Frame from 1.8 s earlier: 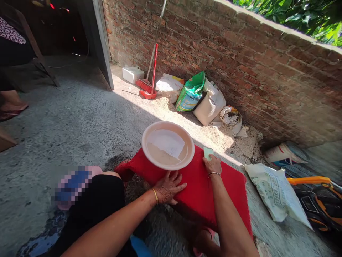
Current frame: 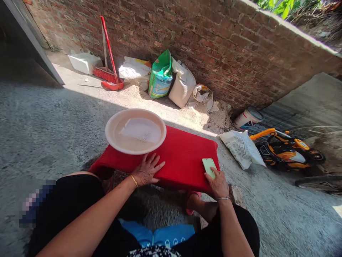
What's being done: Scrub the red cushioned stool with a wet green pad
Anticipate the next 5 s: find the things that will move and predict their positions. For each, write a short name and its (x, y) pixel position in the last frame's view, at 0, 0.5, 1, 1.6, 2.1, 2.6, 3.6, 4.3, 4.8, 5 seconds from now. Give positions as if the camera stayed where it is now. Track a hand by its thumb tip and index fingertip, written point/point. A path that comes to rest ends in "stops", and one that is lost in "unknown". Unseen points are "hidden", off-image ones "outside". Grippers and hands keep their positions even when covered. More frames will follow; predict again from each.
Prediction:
light green scrub brush: (209, 168) (177, 161) (228, 178) (183, 179) (239, 190) (228, 187) (167, 153) (162, 159) (160, 159) (185, 162)
pale pink plastic basin: (136, 131) (136, 131) (136, 131) (136, 131) (136, 131) (136, 131) hidden (142, 136) (140, 134) (141, 132)
right hand: (206, 174)/(211, 169) (176, 169)/(180, 161) (221, 180)/(228, 179) (181, 188)/(184, 177) (238, 192)/(238, 191) (229, 185)/(226, 184) (161, 155)/(167, 155) (161, 156)/(166, 150) (160, 159)/(164, 154) (182, 163)/(186, 159)

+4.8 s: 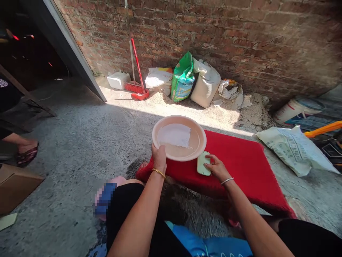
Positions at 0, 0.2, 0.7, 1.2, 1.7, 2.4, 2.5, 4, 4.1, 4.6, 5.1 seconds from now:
light green scrub brush: (204, 163) (232, 167) (236, 173) (211, 174) (261, 187) (313, 210) (296, 198) (297, 185) (291, 177) (224, 155) (233, 142)
left hand: (164, 145)/(159, 139) (164, 145)/(160, 140) (166, 144)/(160, 139) (167, 142)/(159, 138) (187, 155)/(183, 143) (196, 180)/(205, 169) (196, 179)/(204, 167) (199, 183)/(206, 168) (200, 185)/(205, 168) stops
right hand: (205, 163)/(206, 158) (230, 168)/(232, 163) (237, 175)/(238, 170) (216, 175)/(216, 170) (264, 191)/(261, 186) (315, 211)/(311, 206) (302, 201)/(298, 196) (293, 182)/(292, 183) (284, 177)/(284, 175) (225, 163)/(227, 156) (227, 147)/(232, 144)

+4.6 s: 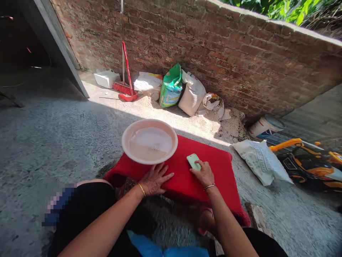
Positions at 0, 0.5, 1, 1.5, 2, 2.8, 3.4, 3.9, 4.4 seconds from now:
light green scrub brush: (193, 162) (203, 150) (205, 144) (262, 186) (242, 205) (251, 208) (249, 205) (247, 203) (248, 198)
left hand: (165, 192)/(173, 174) (165, 193)/(173, 175) (165, 193)/(173, 174) (164, 188)/(172, 173) (163, 182)/(172, 172) stops
right hand: (193, 170)/(196, 164) (197, 154)/(202, 151) (202, 149)/(206, 145) (251, 188)/(259, 189) (240, 216)/(242, 201) (248, 217)/(251, 204) unknown

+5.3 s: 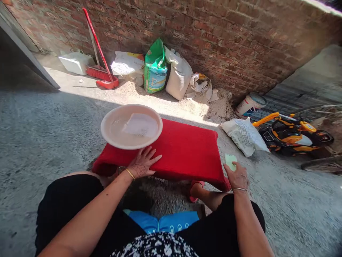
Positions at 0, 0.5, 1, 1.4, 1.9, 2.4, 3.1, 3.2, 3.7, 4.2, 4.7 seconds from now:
light green scrub brush: (231, 162) (170, 163) (152, 158) (153, 158) (152, 154) (174, 157) (192, 165) (199, 167) (157, 151) (169, 155) (167, 152)
left hand: (154, 172)/(161, 156) (136, 171)/(143, 163) (121, 162)/(122, 157) (125, 162)/(129, 157) (131, 167)/(135, 168) (129, 166)/(134, 167) (135, 166)/(138, 162) (135, 166)/(137, 162) (133, 165)/(136, 163) (138, 165)/(140, 163) (138, 165)/(141, 162)
right hand: (224, 163)/(232, 163) (167, 171)/(172, 162) (147, 165)/(154, 158) (150, 155)/(158, 155) (150, 154)/(156, 152) (171, 158)/(178, 155) (190, 166)/(196, 162) (196, 166)/(201, 163) (155, 150)/(161, 147) (171, 154)/(174, 151) (159, 156)/(169, 152)

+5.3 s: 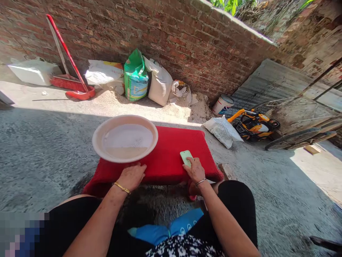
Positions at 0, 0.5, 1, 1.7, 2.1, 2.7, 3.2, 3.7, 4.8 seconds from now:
light green scrub brush: (186, 158) (184, 162) (189, 155) (169, 135) (174, 128) (204, 137) (163, 139) (158, 145) (166, 142)
left hand: (143, 175)/(144, 171) (157, 170)/(158, 162) (155, 168)/(156, 160) (158, 169)/(156, 160) (157, 168)/(156, 160) (156, 168)/(156, 160) (158, 169)/(157, 161) (157, 169)/(156, 160) (156, 167)/(156, 160)
right hand: (185, 165)/(187, 159) (184, 169)/(185, 162) (188, 161)/(189, 156) (167, 141)/(169, 137) (172, 133)/(174, 129) (200, 140)/(202, 139) (159, 142)/(163, 141) (159, 146)/(159, 144) (163, 147)/(168, 142)

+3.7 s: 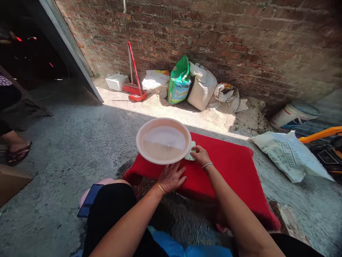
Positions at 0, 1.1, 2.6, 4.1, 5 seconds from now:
light green scrub brush: (191, 151) (200, 150) (277, 168) (240, 180) (240, 150)
right hand: (192, 152)/(192, 149) (197, 155)/(203, 151) (270, 169)/(274, 170) (235, 185)/(237, 180) (238, 153)/(241, 151)

